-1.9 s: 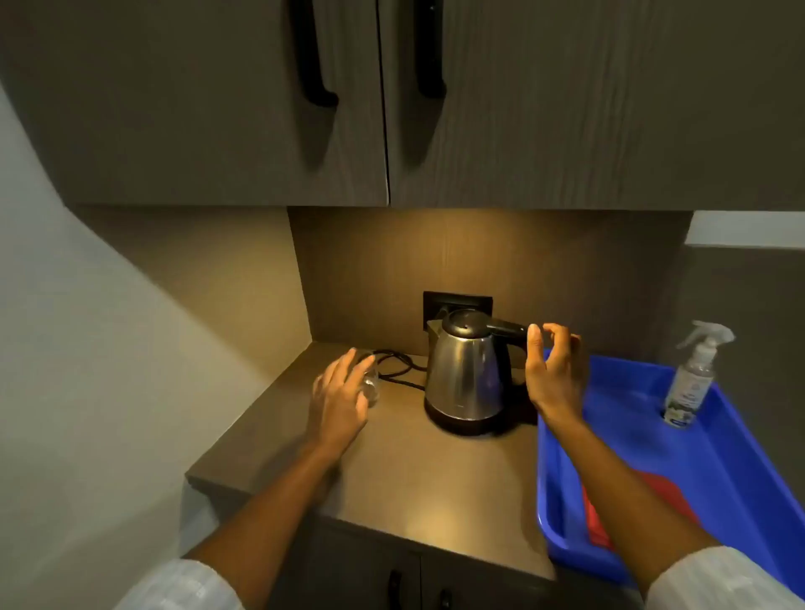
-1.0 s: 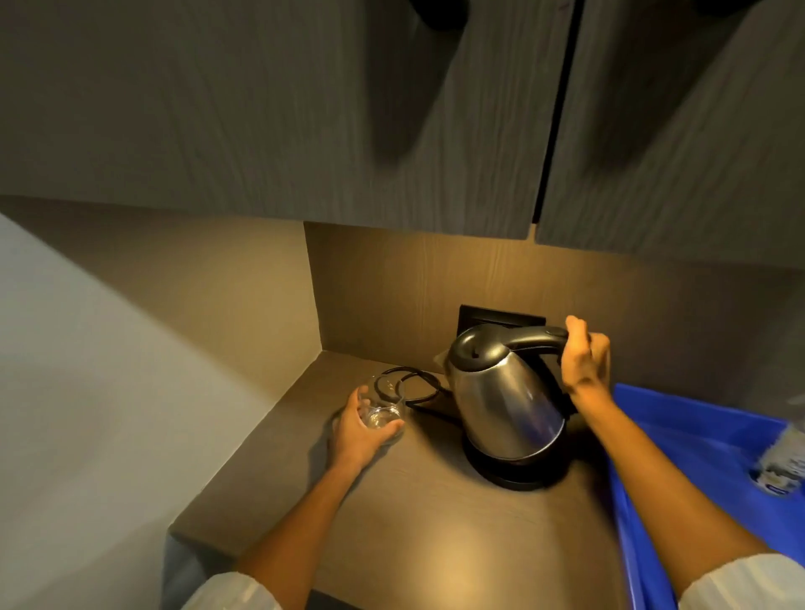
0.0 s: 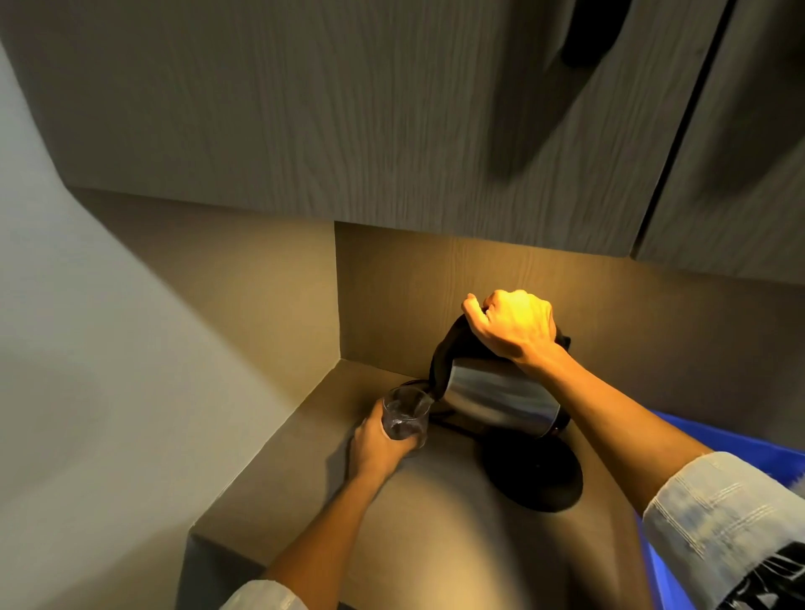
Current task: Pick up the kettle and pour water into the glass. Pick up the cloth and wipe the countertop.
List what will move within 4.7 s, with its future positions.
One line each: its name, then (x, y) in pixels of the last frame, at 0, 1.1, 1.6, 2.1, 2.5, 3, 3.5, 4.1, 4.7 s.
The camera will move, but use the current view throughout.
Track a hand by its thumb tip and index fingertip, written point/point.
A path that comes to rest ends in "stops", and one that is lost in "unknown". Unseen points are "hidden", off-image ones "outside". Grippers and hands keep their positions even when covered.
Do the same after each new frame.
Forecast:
stainless steel kettle with black handle: (498, 385) (489, 382) (489, 379) (487, 382) (493, 388) (519, 413) (548, 430) stops
left hand: (426, 433)/(398, 399) (428, 439)/(400, 407) (429, 439)/(400, 405) (429, 439)/(402, 404) (428, 437)/(399, 399) (426, 438)/(392, 402) (425, 438)/(386, 400) (484, 446)/(458, 413) outside
right hand: (468, 291)/(491, 329) (457, 287)/(482, 325) (452, 295)/(471, 309) (455, 294)/(481, 332) (480, 293)/(497, 337) (598, 349)/(579, 378) (657, 397)/(633, 416) (666, 471)/(667, 470) outside

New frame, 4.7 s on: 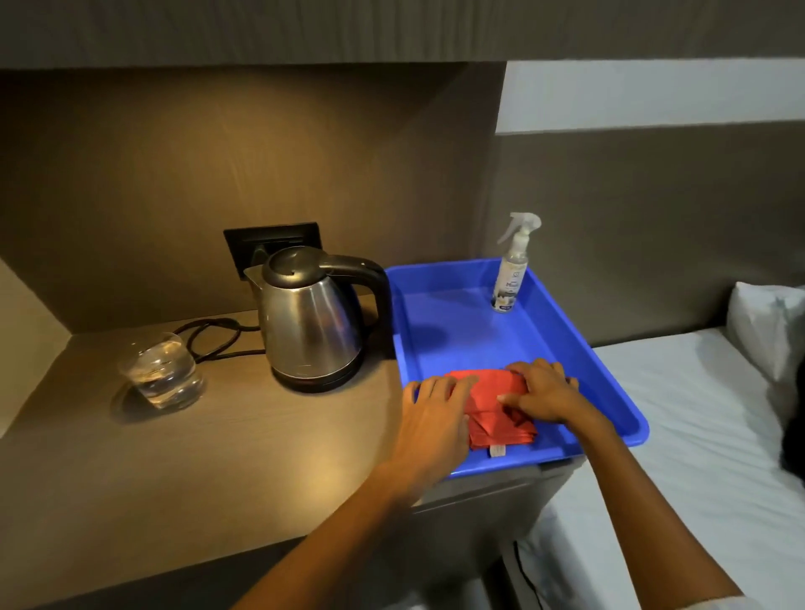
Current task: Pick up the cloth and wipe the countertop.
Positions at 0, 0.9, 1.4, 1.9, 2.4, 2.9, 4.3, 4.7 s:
clear drinking glass: (163, 374) (163, 374) (157, 368) (114, 360) (37, 401) (56, 402) (53, 408) (82, 411)
folded red cloth: (492, 407) (183, 442) (201, 428) (196, 389) (151, 365) (152, 421) (150, 391) (117, 484)
left hand: (463, 414)/(475, 374) (196, 427)/(163, 412) (197, 377)/(112, 362) (153, 369)/(81, 344) (80, 407)/(4, 380) (104, 413)/(20, 381) (96, 418)/(22, 387) (124, 426)/(51, 394)
right hand: (498, 400)/(506, 369) (231, 412)/(222, 374) (194, 454)/(209, 406) (189, 405)/(208, 364) (140, 388)/(156, 353) (165, 444)/(166, 403) (141, 427)/(142, 392) (151, 528)/(134, 483)

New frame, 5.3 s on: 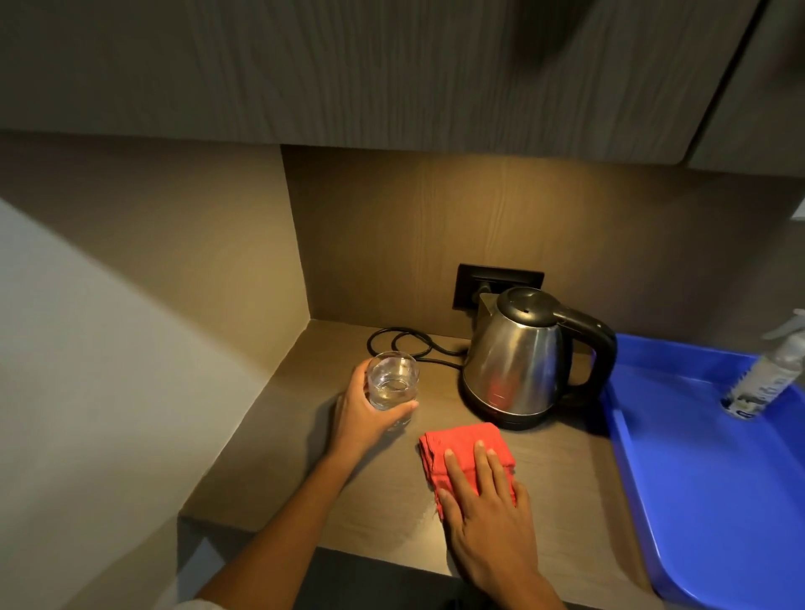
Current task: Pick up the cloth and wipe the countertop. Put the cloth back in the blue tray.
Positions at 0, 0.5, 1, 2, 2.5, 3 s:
clear drinking glass: (392, 385) (400, 369) (399, 378) stops
folded red cloth: (467, 462) (470, 466) (423, 456) (522, 568) (780, 530) outside
left hand: (417, 407)/(379, 359) (421, 392)/(385, 349) (365, 394)/(350, 370) (523, 550)/(507, 534) (779, 510)/(726, 487) (798, 553)/(758, 527)
right hand: (440, 487)/(457, 441) (437, 497)/(448, 449) (387, 478)/(399, 427) (562, 553)/(574, 511) outside/(771, 487) outside

